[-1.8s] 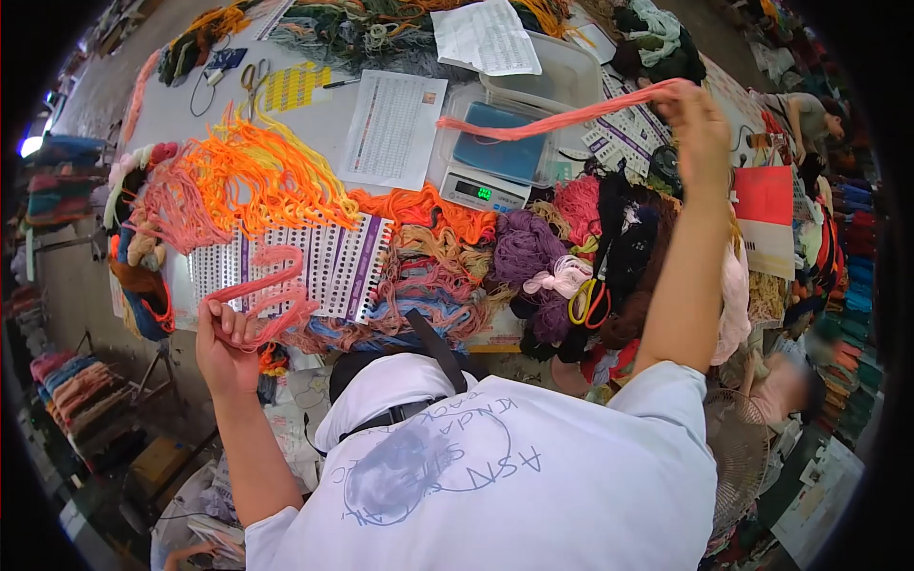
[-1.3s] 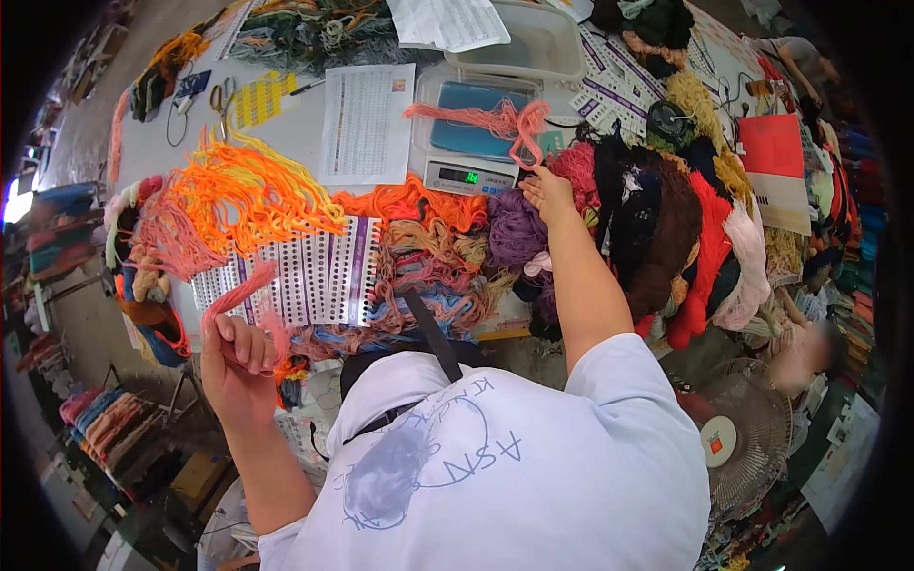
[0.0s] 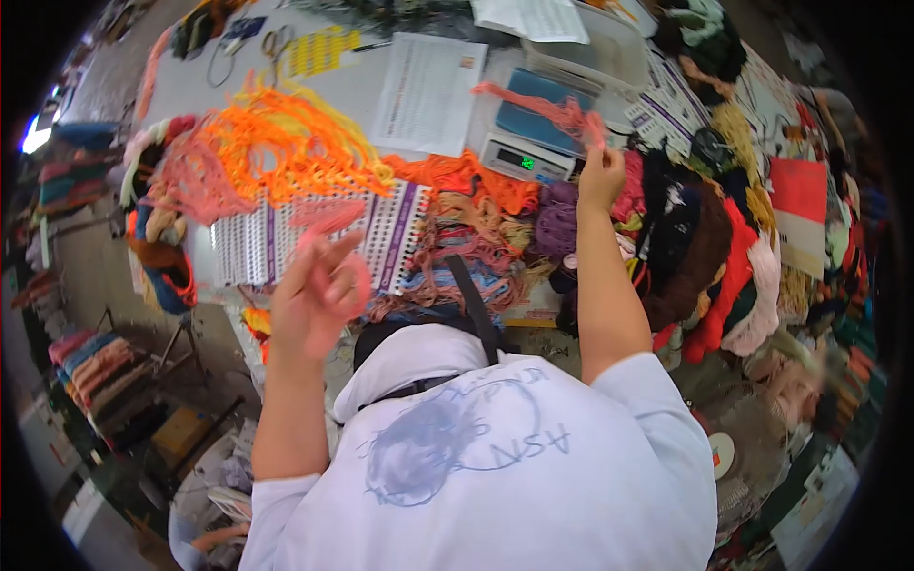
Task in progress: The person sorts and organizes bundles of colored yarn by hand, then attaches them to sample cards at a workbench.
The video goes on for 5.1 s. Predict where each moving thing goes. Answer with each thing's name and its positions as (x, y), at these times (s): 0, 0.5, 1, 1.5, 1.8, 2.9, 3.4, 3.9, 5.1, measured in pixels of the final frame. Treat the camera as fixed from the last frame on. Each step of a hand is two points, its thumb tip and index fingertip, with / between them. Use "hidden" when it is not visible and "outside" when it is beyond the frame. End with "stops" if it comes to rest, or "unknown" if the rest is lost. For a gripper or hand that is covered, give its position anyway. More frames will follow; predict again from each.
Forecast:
pink yarn bundle: (328, 243) (254, 286) (259, 293) (253, 303) (263, 300) (246, 295) (184, 300) (267, 240) (372, 205)
small pink yarn bundle: (554, 111) hidden hidden hidden hidden (590, 205) (686, 209) (738, 133) (561, 129)
left hand: (308, 243)/(327, 249) (264, 268)/(302, 247) (290, 337)/(277, 261) (288, 342)/(276, 270) (287, 347)/(276, 263) (122, 334)/(125, 347) (97, 334)/(102, 342) (211, 238)/(215, 246) (341, 205)/(356, 223)
right hand: (588, 146)/(586, 151) (335, 294)/(336, 268) (321, 322)/(321, 315) (302, 334)/(302, 317) (318, 335)/(324, 327) (751, 220)/(746, 222) (796, 226)/(789, 223) unknown

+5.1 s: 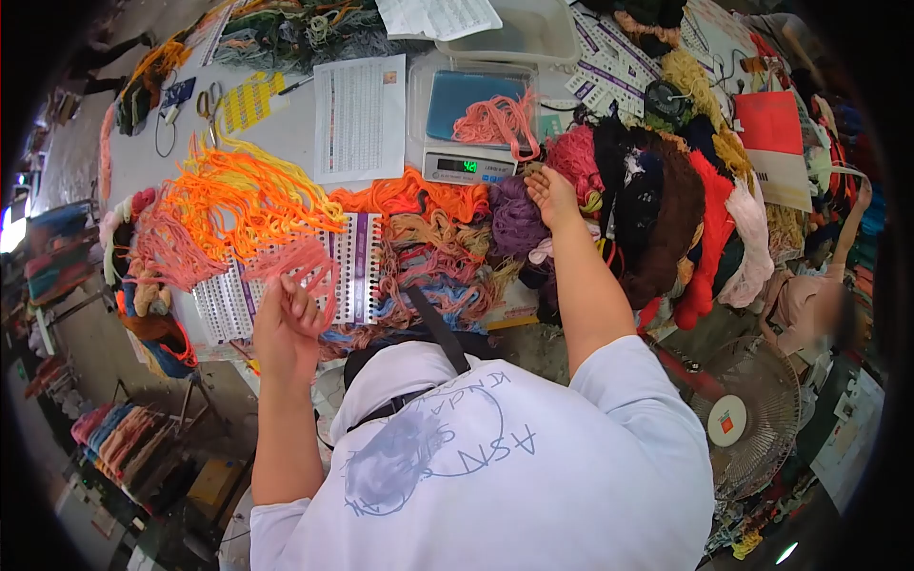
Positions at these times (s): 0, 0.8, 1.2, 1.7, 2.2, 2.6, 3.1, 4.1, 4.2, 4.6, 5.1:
pink yarn bundle: (300, 271) (306, 275) (289, 285) (221, 363) (224, 359) (229, 358) (226, 372) (217, 364) (197, 357) (211, 315) (226, 312)
small pink yarn bundle: (497, 123) (494, 122) (497, 122) (315, 272) hidden hidden hidden (622, 204) (646, 210) (630, 60) (502, 120)
left hand: (273, 278)/(289, 292) (285, 290)/(300, 299) (281, 300)/(297, 306) (220, 343)/(227, 341) (217, 362)/(246, 323) (260, 390)/(240, 343) (241, 415)/(249, 370) (124, 388)/(130, 403) (137, 364)/(142, 379) (182, 326)/(186, 328) (200, 336)/(207, 338)
right hand: (545, 166)/(539, 167) (529, 153)/(530, 153) (537, 150)/(536, 154) (276, 329)/(283, 327) (277, 377)/(275, 360) (278, 376)/(279, 361) (277, 386)/(279, 379) (779, 182)/(771, 186) (800, 173)/(785, 168) unknown

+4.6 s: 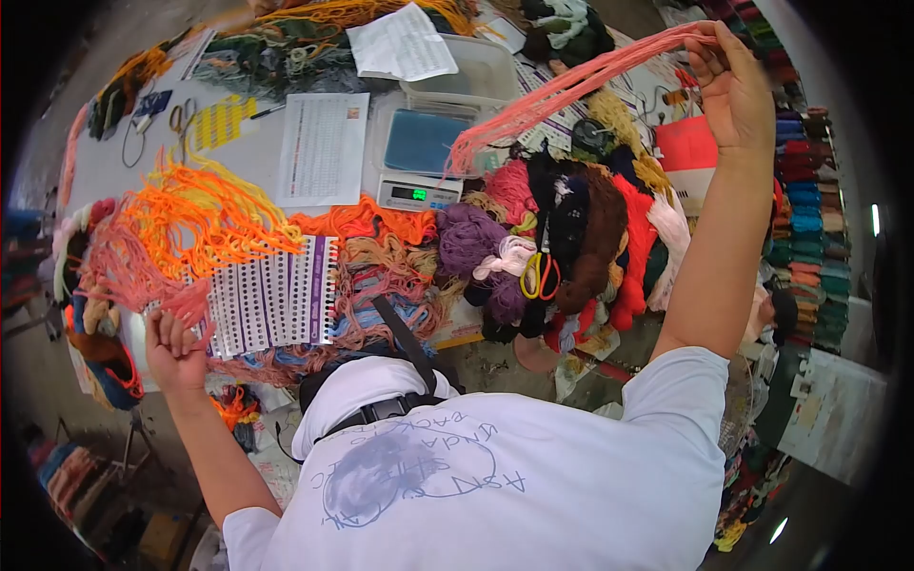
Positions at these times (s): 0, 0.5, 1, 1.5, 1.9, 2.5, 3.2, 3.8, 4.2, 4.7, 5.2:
pink yarn bundle: (183, 305) (202, 300) (226, 281) (269, 270) (273, 273) (268, 281) (268, 308) (263, 323) (255, 331) (208, 347) (164, 367)
small pink yarn bundle: (564, 89) (450, 154) (452, 154) (452, 154) (452, 154) (450, 154) hidden hidden hidden (471, 180) (574, 181)
left hand: (151, 314)/(156, 315) (172, 323)/(180, 324) (190, 284)/(205, 293) (232, 280)/(251, 289) (238, 289)/(254, 296) (250, 292)/(269, 301) (295, 323)/(290, 273) (297, 350)/(285, 288) (282, 369)/(288, 299) (118, 373)/(121, 379) (102, 393)/(104, 396)
right hand: (722, 36)/(703, 25) (478, 169)/(472, 173) (483, 188)/(479, 190) (475, 185)/(472, 187) (472, 184)/(470, 184) (482, 181)/(480, 185) (321, 330)/(313, 328) (318, 336)/(312, 346) (329, 333)/(327, 338) (638, 184)/(630, 182) (711, 145)/(700, 138)

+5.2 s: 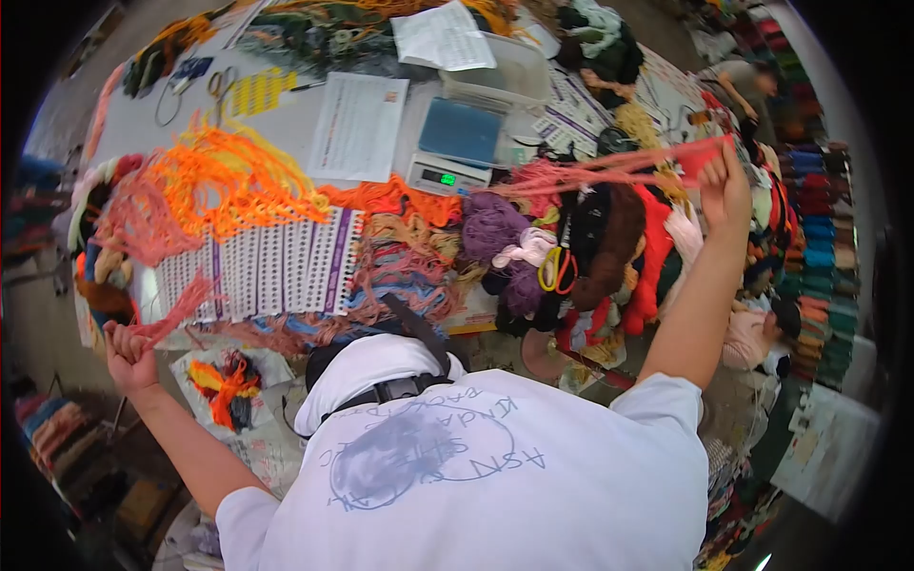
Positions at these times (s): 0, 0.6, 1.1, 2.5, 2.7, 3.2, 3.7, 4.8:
pink yarn bundle: (174, 311) (236, 273) (240, 259) (353, 219) (300, 227) (260, 259) (289, 227) (274, 249)
small pink yarn bundle: (600, 171) (623, 53) (480, 110) (469, 133) (467, 136) (300, 183) hidden (575, 19)
left hand: (104, 328)/(107, 330) (211, 267)/(221, 265) (236, 252)/(245, 251) (309, 227)/(331, 228) (293, 215)/(319, 199) (244, 233)/(271, 232) (273, 226)/(318, 222) (187, 296)/(187, 304)

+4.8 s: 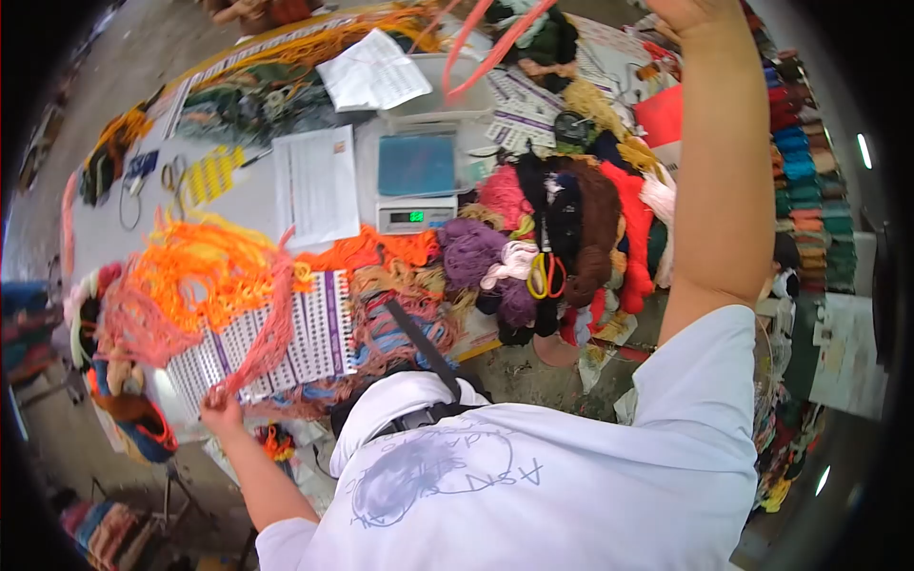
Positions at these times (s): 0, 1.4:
small pink yarn bundle: (493, 43) (410, 158)
left hand: (204, 394)/(207, 402) (222, 381)/(230, 382)

